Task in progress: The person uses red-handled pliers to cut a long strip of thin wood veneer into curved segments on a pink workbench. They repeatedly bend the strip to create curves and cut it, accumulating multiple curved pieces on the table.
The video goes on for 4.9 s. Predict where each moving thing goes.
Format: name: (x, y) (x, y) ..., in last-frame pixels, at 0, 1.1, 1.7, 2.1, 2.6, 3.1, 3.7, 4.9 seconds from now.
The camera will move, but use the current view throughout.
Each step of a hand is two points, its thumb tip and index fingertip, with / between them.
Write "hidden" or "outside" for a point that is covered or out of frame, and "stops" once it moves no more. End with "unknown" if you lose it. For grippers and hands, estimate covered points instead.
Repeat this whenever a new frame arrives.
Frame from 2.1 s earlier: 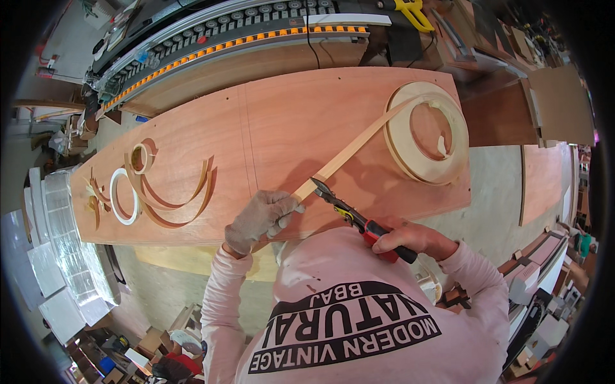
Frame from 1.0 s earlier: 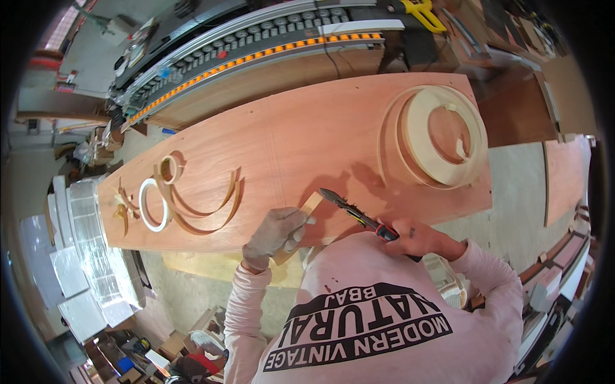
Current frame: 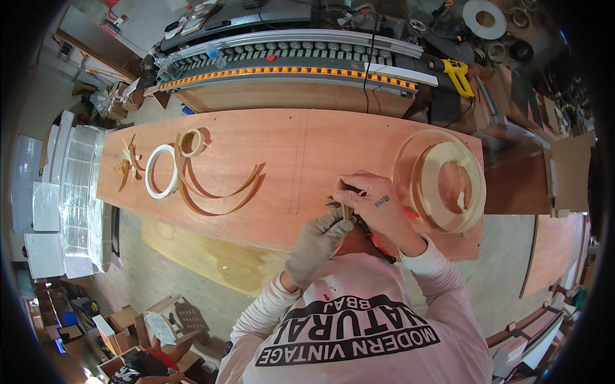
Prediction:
large roll of wood veneer: (448, 186) (448, 186) (448, 186) (448, 186) (448, 186) (444, 185) (458, 188) (465, 190)
curved veneer strip: (344, 211) (314, 208) (201, 176) (191, 177) stops
curved veneer strip: (344, 221) (339, 237) (330, 254) (329, 236) (299, 181) (311, 174) (388, 132) (374, 182)
left hand: (348, 223)/(350, 214) (325, 203)/(328, 194) (231, 181)/(237, 172) (327, 233)/(329, 204) (298, 203)/(295, 188) (308, 190)/(303, 173) (357, 155)/(352, 136) (355, 162)/(364, 160)
right hand: (335, 196)/(340, 188) (358, 177)/(354, 176) (408, 181)/(401, 184) (395, 189)/(386, 193) (432, 172)/(433, 170) (475, 185)/(478, 177) (464, 185)/(465, 173) (445, 257)/(436, 231)

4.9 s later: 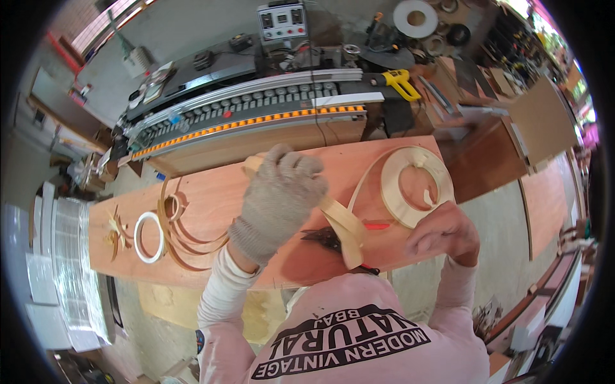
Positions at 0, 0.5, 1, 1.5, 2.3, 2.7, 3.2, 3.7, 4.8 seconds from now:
large roll of wood veneer: (417, 186) (415, 189) (414, 188) (415, 186) (414, 188) (413, 186) (411, 187) (410, 188) (399, 195)
curved veneer strip: (327, 206) (328, 167) (297, 160) (322, 194) (317, 203) (310, 217) (300, 231) (300, 236) (249, 250)
left hand: (306, 194)/(313, 190) (286, 187)/(274, 152) (286, 211)/(274, 187) (283, 246)/(272, 220) (288, 244)/(274, 212) (289, 249)/(274, 217) (293, 250)/(273, 216) (307, 252)/(287, 219) (288, 277)/(259, 258)
right hand: (414, 251)/(398, 231) (305, 239)/(301, 241) (276, 257)/(263, 235) (355, 169)/(328, 161) (351, 193)/(339, 157) (327, 217)/(317, 180) (315, 235)/(312, 188) (306, 234)/(312, 226) (324, 247)/(337, 253)

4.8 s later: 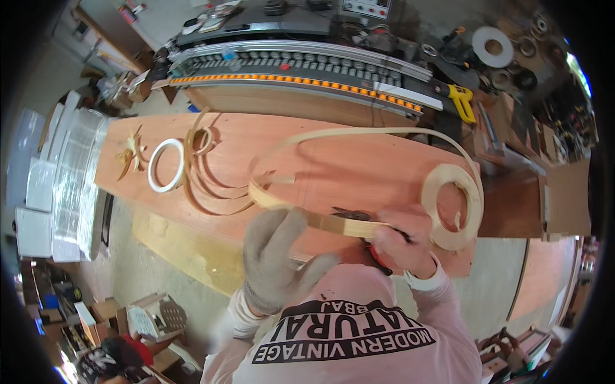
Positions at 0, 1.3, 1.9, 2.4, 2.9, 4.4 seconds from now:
curved veneer strip: (288, 209) (269, 165) (302, 202) (302, 212) (305, 226) (309, 224)
left hand: (325, 252)/(305, 224) (266, 189)/(283, 192) (282, 252)/(291, 258) (274, 276)/(282, 282) (277, 285)/(285, 288) (304, 246)/(294, 231)
right hand: (370, 232)/(377, 242) (316, 239)/(310, 231) (301, 180)/(296, 192) (313, 166)/(306, 176) (317, 184)/(311, 195) (316, 201)/(319, 208)

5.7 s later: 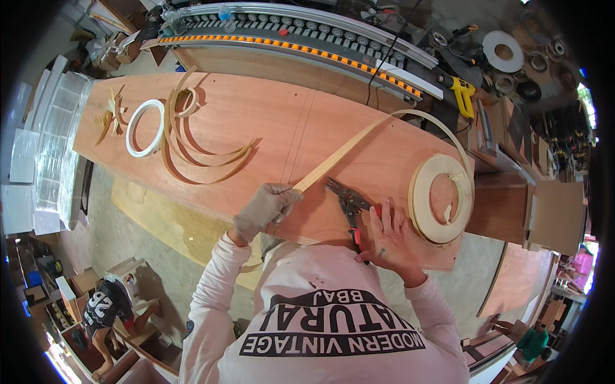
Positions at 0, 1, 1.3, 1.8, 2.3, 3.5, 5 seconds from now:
red-handled pliers: (354, 208) (332, 233) (328, 225) (326, 227) (328, 227) (380, 214) (380, 214)
curved veneer strip: (279, 211) (283, 203) (284, 203) (284, 203) (283, 205) (261, 223) (208, 60)
curved veneer strip: hidden hidden hidden hidden hidden (272, 187) (211, 257)
left hand: (297, 193)/(300, 203) (300, 189)/(305, 196) (301, 190)/(304, 200) (301, 191)/(305, 202) (300, 193)/(307, 199) (279, 191)/(279, 197) (180, 235)/(192, 221)
right hand: (359, 256)/(375, 207) (371, 254)/(366, 248) (367, 247)/(359, 243) (361, 247)/(352, 243) (358, 253)/(347, 243) (347, 237)/(356, 202) (220, 87)/(222, 90)

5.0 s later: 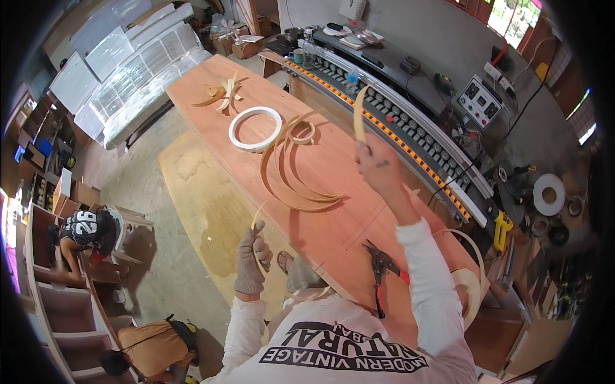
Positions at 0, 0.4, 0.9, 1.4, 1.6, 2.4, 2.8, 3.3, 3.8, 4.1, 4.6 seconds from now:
large roll of wood veneer: (464, 296) (464, 296) (464, 296) (464, 296) (464, 296) (470, 307) (473, 304) (472, 307) (478, 306) (466, 299) (464, 297)
curved veneer strip: (359, 120) (316, 179) (320, 181) (335, 187) stops
curved veneer strip: (259, 264) (254, 273) (267, 270) (327, 251) (325, 280) (364, 234) (373, 258) (374, 250) (377, 241) (375, 241) (402, 236)
left hand: (246, 230)/(261, 227) (236, 237)/(254, 231) (250, 224)/(269, 219) (349, 214)/(356, 212) (359, 231)/(363, 230) (392, 214)/(388, 221) (414, 228)/(402, 235) (414, 223)/(401, 229) (421, 211)/(412, 219) (428, 204)/(414, 208) (418, 225)/(410, 226)
right hand: (356, 145)/(353, 146) (294, 172)/(302, 165) (311, 184)/(314, 181) (369, 209)/(368, 207) (410, 241)/(413, 240) (417, 256)/(415, 251) (409, 275)/(394, 270) (414, 273)/(408, 262) (396, 275)/(395, 264) (372, 274)/(362, 265) (399, 247)/(387, 246)

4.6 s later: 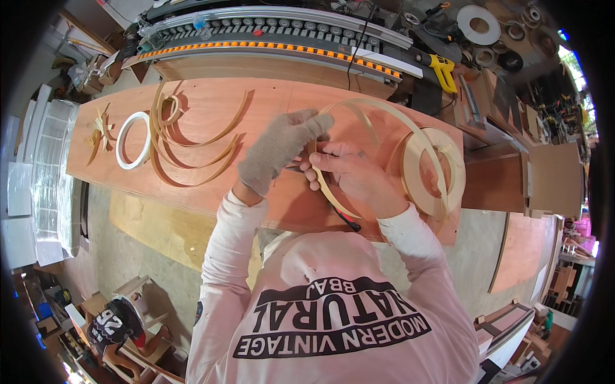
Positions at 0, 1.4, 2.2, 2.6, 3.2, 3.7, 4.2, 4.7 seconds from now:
curved veneer strip: (312, 139) (306, 101) (303, 99) (299, 101) (301, 101) (297, 97) (336, 107) (340, 134)
left hand: (323, 116)/(320, 122) (310, 89)/(316, 91) (320, 115)/(322, 115) (309, 113)/(310, 111) (314, 115)/(312, 108) (315, 128)/(314, 115) (327, 166)/(312, 135) (301, 209)/(291, 177)
right hand: (312, 154)/(301, 161) (342, 201)/(330, 179) (345, 181)/(341, 170) (338, 186)/(335, 174) (337, 181)/(339, 174) (338, 169)/(334, 169) (315, 130)/(311, 138) (352, 100)/(341, 111)

